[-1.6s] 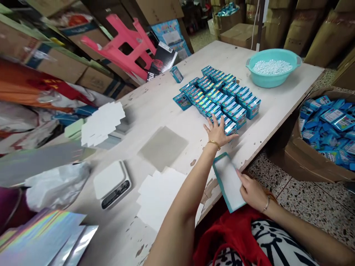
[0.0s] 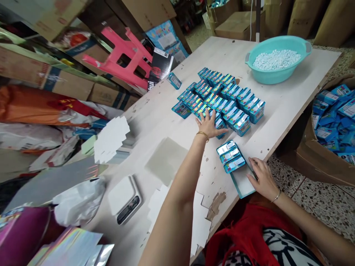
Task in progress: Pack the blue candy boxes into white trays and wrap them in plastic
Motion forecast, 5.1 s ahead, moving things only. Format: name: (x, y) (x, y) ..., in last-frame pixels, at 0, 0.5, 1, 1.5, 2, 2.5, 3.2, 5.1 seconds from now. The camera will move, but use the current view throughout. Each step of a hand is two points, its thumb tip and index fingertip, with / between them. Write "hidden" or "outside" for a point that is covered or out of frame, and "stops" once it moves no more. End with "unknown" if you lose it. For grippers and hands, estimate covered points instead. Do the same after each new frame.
teal and white cardboard tray: (242, 178) (224, 172) (224, 172) (224, 172) (224, 172) (224, 172) (224, 172) (218, 176)
three blue candy boxes: (231, 156) (231, 156) (231, 156) (231, 156) (231, 156) (231, 156) (231, 156) (207, 165)
three blue candy boxes: (219, 126) (217, 130) (198, 205) (225, 181) (224, 176) (225, 175) (225, 175) (222, 183)
clear plastic wrap sleeve: (166, 160) (166, 160) (166, 160) (166, 160) (166, 160) (166, 160) (165, 157) (244, 187)
left hand: (227, 128)/(213, 109) (220, 135)/(210, 113) (216, 222)/(181, 197) (228, 195)/(224, 173) (232, 191)/(219, 167) (218, 177)/(212, 160) (163, 158)/(163, 162) (204, 177)/(210, 168)
right hand: (248, 174)/(248, 158) (247, 172)/(245, 156) (236, 168)/(229, 154) (239, 176)/(230, 166) (236, 186)/(228, 169) (238, 176)/(234, 158) (243, 193)/(238, 191) (232, 175)/(231, 176)

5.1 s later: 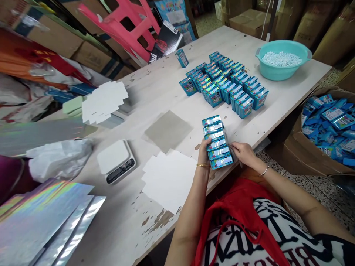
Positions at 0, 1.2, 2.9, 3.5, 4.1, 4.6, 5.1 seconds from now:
teal and white cardboard tray: (217, 147) (207, 195) hidden (213, 178) (213, 179) stops
three blue candy boxes: (214, 129) (201, 174) hidden (209, 160) (209, 161) (211, 163) (211, 163)
three blue candy boxes: (220, 154) (209, 208) hidden (213, 190) (214, 191) stops
clear plastic wrap sleeve: (240, 157) (216, 138) (206, 134) (205, 134) (198, 133) (196, 131) (202, 131)
left hand: (208, 140)/(213, 137) (196, 191)/(194, 179) unknown
right hand: (231, 145)/(230, 148) (206, 149)/(204, 151) (212, 144)/(208, 147) (214, 143)/(216, 147) (214, 146)/(212, 148) (215, 149)/(211, 149) (215, 153)/(211, 153)

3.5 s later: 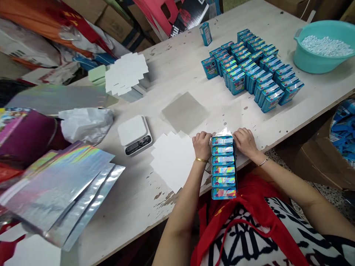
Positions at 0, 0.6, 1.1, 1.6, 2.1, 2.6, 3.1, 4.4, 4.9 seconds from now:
teal and white cardboard tray: (224, 170) (225, 171) (226, 173) (226, 173) (228, 176) (224, 176) (228, 151) (242, 140) (252, 137)
three blue candy boxes: (223, 151) (224, 152) (226, 155) (226, 155) (228, 157) (221, 156) (216, 139) (230, 136) (235, 134)
three blue candy boxes: (224, 182) (226, 183) (227, 186) (226, 187) (228, 190) (227, 189) (242, 152) (256, 133) (263, 129)
clear plastic wrap sleeve: (225, 124) (222, 122) (222, 120) (228, 122) (226, 130) (220, 150) (228, 146) (242, 134) (250, 132)
left hand: (213, 136)/(213, 139) (214, 134)/(206, 143) (212, 138)/(210, 145) (210, 143)/(210, 148) (212, 148)/(212, 154) (212, 175)/(212, 181) (243, 173)/(241, 179) (223, 144)/(223, 141) (216, 136)/(215, 143)
right hand: (233, 135)/(234, 139) (234, 139)/(231, 140) (236, 143)/(232, 142) (235, 147)/(231, 146) (240, 146)/(242, 148) (241, 171)/(242, 173) (256, 152)/(257, 156) (285, 125)/(276, 135) (278, 123)/(280, 129)

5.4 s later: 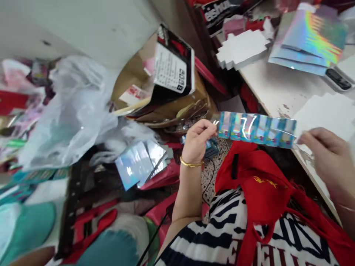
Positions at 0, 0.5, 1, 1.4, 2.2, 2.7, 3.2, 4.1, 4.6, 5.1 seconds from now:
teal and white cardboard tray: (256, 133) (193, 149) (194, 146) (194, 146) hidden hidden hidden hidden hidden hidden
three blue candy boxes: (236, 126) (185, 150) (189, 148) (189, 148) hidden hidden hidden hidden hidden hidden
three blue candy boxes: (275, 132) (201, 144) (200, 142) (200, 142) hidden hidden hidden hidden hidden hidden
clear plastic wrap sleeve: (256, 129) (193, 148) (194, 145) (194, 145) hidden hidden hidden hidden hidden hidden
teal and white cardboard tray: (327, 122) (327, 122) (327, 122) (327, 122) (317, 130) (338, 172) (331, 184) (343, 182) (348, 185) outside
left hand: (218, 127)/(213, 131) (176, 150)/(176, 155) (181, 147)/(181, 148) (264, 143)/(269, 133) (301, 143)/(298, 144) (309, 178)/(310, 181) (296, 169)/(306, 177) (323, 190)/(317, 186) (321, 187)/(318, 188) (335, 194)/(341, 196)
right hand: (301, 136)/(299, 141) (198, 137)/(202, 140) (201, 145)/(204, 146) (250, 150)/(251, 155) (325, 187)/(315, 184) (333, 210)/outside (324, 212)/(319, 205) (329, 208)/(323, 197) (321, 209)/(325, 196) (331, 204)/(351, 204)

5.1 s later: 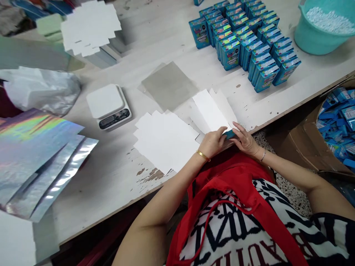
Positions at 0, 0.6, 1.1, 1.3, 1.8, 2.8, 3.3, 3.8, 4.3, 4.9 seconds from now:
teal and white cardboard tray: (213, 114) (211, 113) (210, 114) (210, 112) (212, 112) (224, 132) (225, 133) (224, 134) (229, 126) (229, 120)
left hand: (225, 136)/(227, 129) (214, 144)/(202, 128) unknown
right hand: (233, 139)/(229, 129) (230, 141)/(223, 135) (227, 137)/(226, 140) (227, 137)/(228, 140) (228, 137)/(222, 136) (234, 131)/(229, 122) (239, 121)/(236, 124) (238, 122)/(235, 124) (237, 112)/(232, 114) (241, 131)/(234, 124)

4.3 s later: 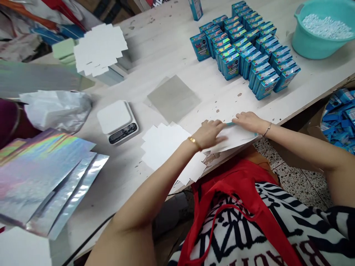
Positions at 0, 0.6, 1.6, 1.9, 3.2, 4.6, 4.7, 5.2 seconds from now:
teal and white cardboard tray: (233, 137) (232, 130) (232, 133) (231, 131) (235, 131) (234, 123) (234, 125) (253, 129)
left hand: (225, 137)/(228, 130) (229, 139)/(227, 138) (226, 143)/(226, 141) (228, 141)/(229, 138) (235, 148)/(234, 151) (242, 150)/(238, 151) (243, 148)/(238, 149) (273, 93)/(261, 68)
right hand: (240, 121)/(235, 123) (244, 140)/(238, 133) (241, 140)/(245, 140) (245, 132)/(248, 133) (251, 156)/(244, 147) (244, 136)/(245, 120) (245, 135)/(243, 120) (263, 136)/(260, 122)

